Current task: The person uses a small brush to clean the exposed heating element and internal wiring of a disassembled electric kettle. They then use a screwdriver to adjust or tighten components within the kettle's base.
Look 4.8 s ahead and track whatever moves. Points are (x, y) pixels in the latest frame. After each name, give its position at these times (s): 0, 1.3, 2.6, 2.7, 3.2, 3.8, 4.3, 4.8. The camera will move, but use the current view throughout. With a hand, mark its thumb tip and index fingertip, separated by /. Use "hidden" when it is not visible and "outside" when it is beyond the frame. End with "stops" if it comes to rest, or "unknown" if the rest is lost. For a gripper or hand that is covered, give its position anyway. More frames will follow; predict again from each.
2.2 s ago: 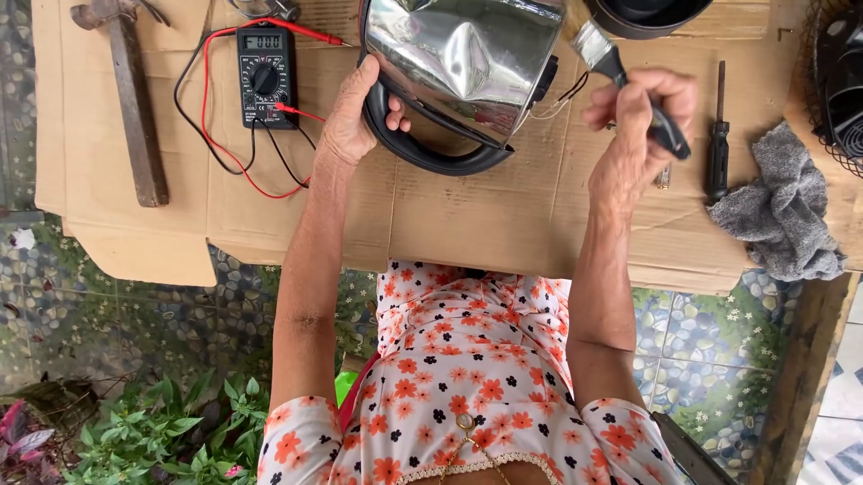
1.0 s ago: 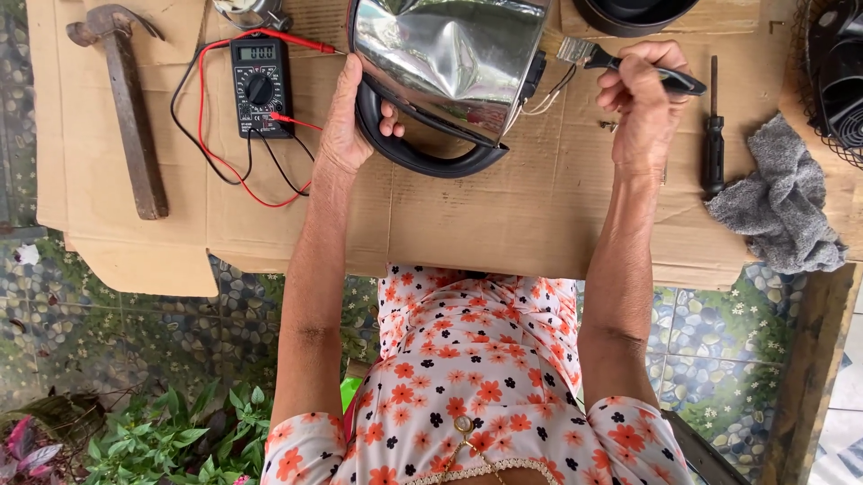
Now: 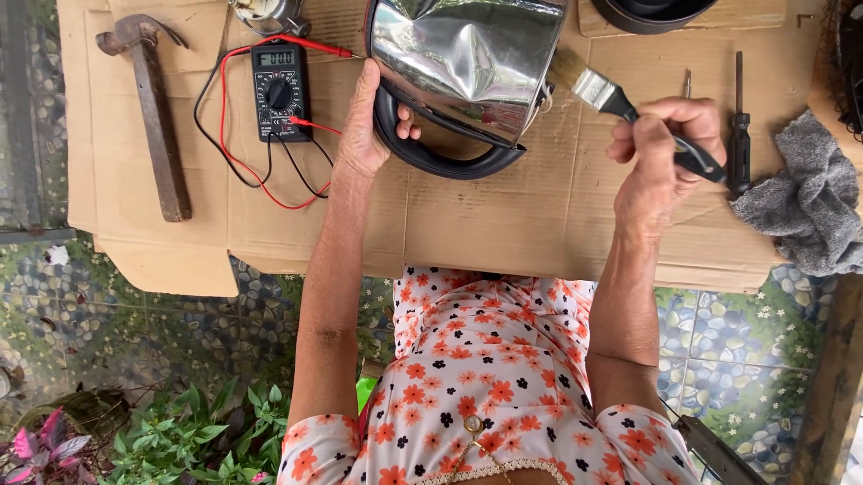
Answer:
dented steel electric kettle: (462, 70) (471, 63) (438, 56) stops
small black-handled paintbrush: (635, 116) (615, 149) (571, 159) (573, 167) (566, 178) (565, 185) (550, 182) (580, 152)
left hand: (370, 57)/(398, 94) (372, 57)/(402, 85) (346, 62)/(363, 76) (344, 62)/(362, 76) (343, 60)/(359, 81) (342, 58)/(357, 83) stops
right hand: (652, 113)/(650, 111) (622, 148)/(617, 141) (565, 159)/(563, 158) (573, 164)/(571, 165) (575, 177)/(570, 176) (562, 184)/(558, 183) (546, 184)/(547, 183) (590, 144)/(583, 143)

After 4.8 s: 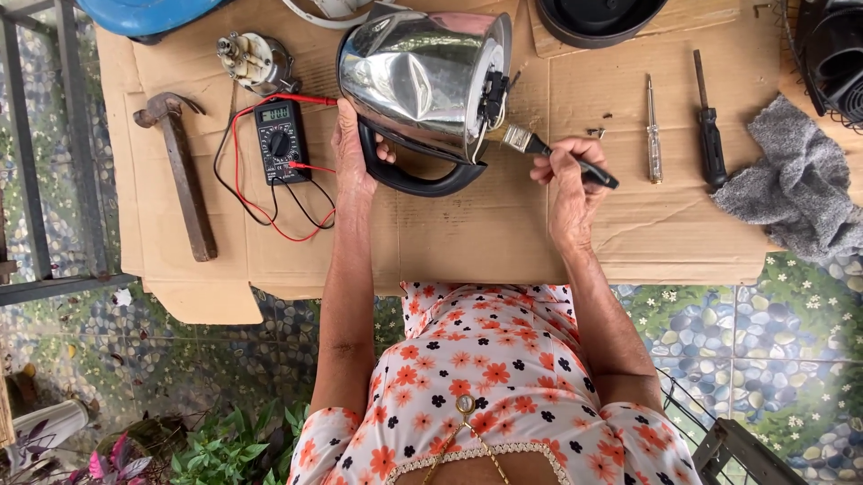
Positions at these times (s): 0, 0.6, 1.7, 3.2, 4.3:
small black-handled paintbrush: (553, 155) (553, 118) (550, 152) (564, 96) (580, 87)
right hand: (559, 147)/(555, 147) (558, 110)/(554, 113) (561, 141)/(555, 147) (571, 83)/(562, 89) (595, 73)/(582, 79)

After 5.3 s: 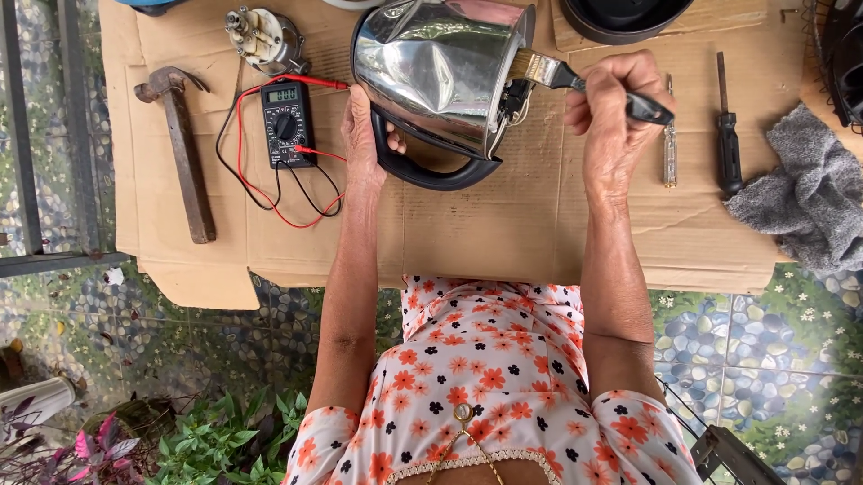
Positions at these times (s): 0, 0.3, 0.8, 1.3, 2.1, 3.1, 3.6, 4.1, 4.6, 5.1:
small black-handled paintbrush: (588, 85) (601, 85) (587, 91) (577, 132) (628, 156) (701, 147) (647, 184) stops
clear-handled tester screwdriver: (670, 133) (670, 133) (670, 133) (670, 133) (670, 133) (691, 125) (599, 136) (508, 119) (504, 93) (480, 101)
left hand: (355, 86)/(375, 108) (356, 87)/(375, 108) (353, 86)/(373, 112) (352, 84)/(374, 109) (354, 84)/(377, 107) (367, 109)/(351, 100) (492, 180)/(457, 176) (485, 170)/(449, 175) stops
right hand: (601, 66)/(590, 79) (624, 69)/(612, 79) (602, 77)/(595, 85) (591, 121)/(583, 128) (624, 160)/(628, 161) (708, 165)/(712, 165) (639, 138)/(645, 135) (523, 118)/(521, 104) (538, 77)/(544, 53) (499, 88)/(504, 76)

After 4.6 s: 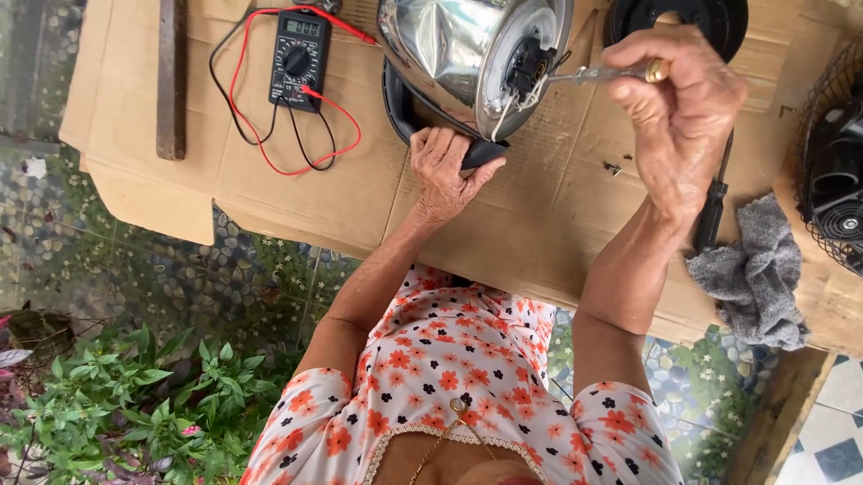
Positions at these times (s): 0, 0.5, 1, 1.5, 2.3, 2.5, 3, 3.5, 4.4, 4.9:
clear-handled tester screwdriver: (600, 74) (577, 74) (583, 102) (591, 82) (604, 94) (592, 89) (591, 89) (620, 75) (618, 53) (630, 53)
right hand: (611, 75)/(617, 55) (571, 75)/(575, 66) (594, 120)/(581, 104) (597, 83)/(599, 68) (621, 102)/(620, 93) (602, 97)/(593, 86) (606, 100)/(594, 91) (634, 81)/(636, 68) (641, 32)/(648, 26) (671, 23)/(676, 35)

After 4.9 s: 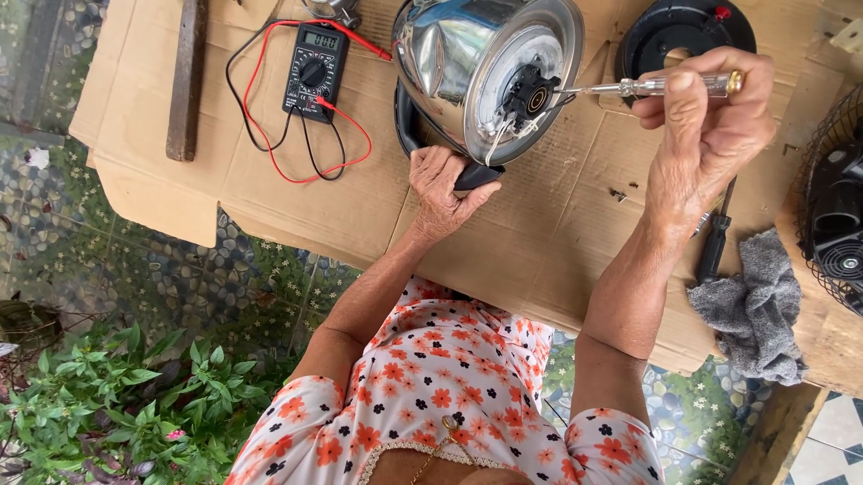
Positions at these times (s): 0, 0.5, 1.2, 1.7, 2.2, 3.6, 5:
clear-handled tester screwdriver: (645, 88) (627, 87) (626, 94) (630, 92) (613, 109) (616, 129) (628, 130)
right hand: (686, 64)/(690, 74) (655, 63)/(664, 62) (644, 102)/(648, 82) (654, 94)/(656, 76) (631, 116)/(627, 107) (638, 123)/(647, 124) (654, 136)/(671, 133)

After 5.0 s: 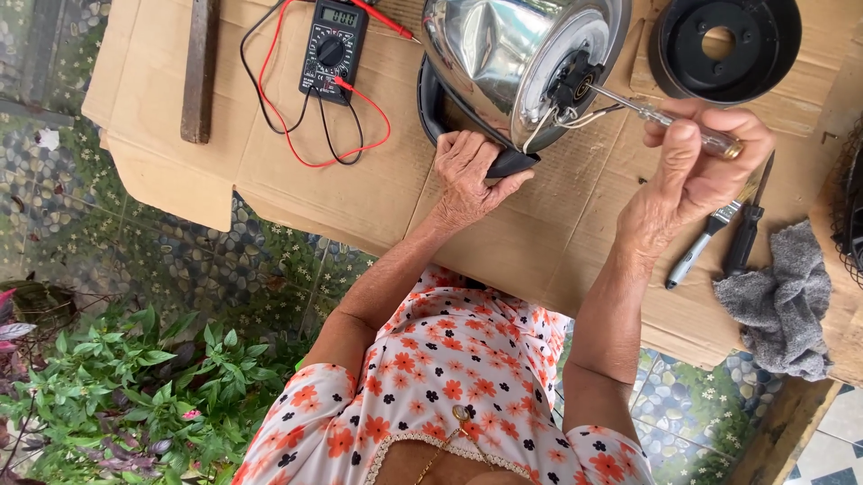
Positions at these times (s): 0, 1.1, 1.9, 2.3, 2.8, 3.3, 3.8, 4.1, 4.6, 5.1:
clear-handled tester screwdriver: (663, 119) (663, 109) (671, 53) (633, 38) (541, 87) (542, 125) (644, 92) (643, 45) (632, 59) (646, 65)
left hand: (537, 167)/(495, 163) (537, 172)/(497, 162) (532, 172)/(492, 162) (508, 156)/(466, 154) (498, 150)/(464, 148) (487, 151)/(464, 147) (489, 156)/(463, 151) (490, 156)/(461, 152) (494, 160)/(462, 156) (503, 165)/(469, 160)
right hand: (693, 126)/(711, 123) (686, 103)/(703, 109) (696, 25)/(729, 4) (631, 24)/outside (541, 92)/(519, 39) (537, 198)/(522, 156) (658, 93)/(684, 85) (656, 21)/(676, 19) (635, 44)/(671, 36) (663, 39)/(687, 44)

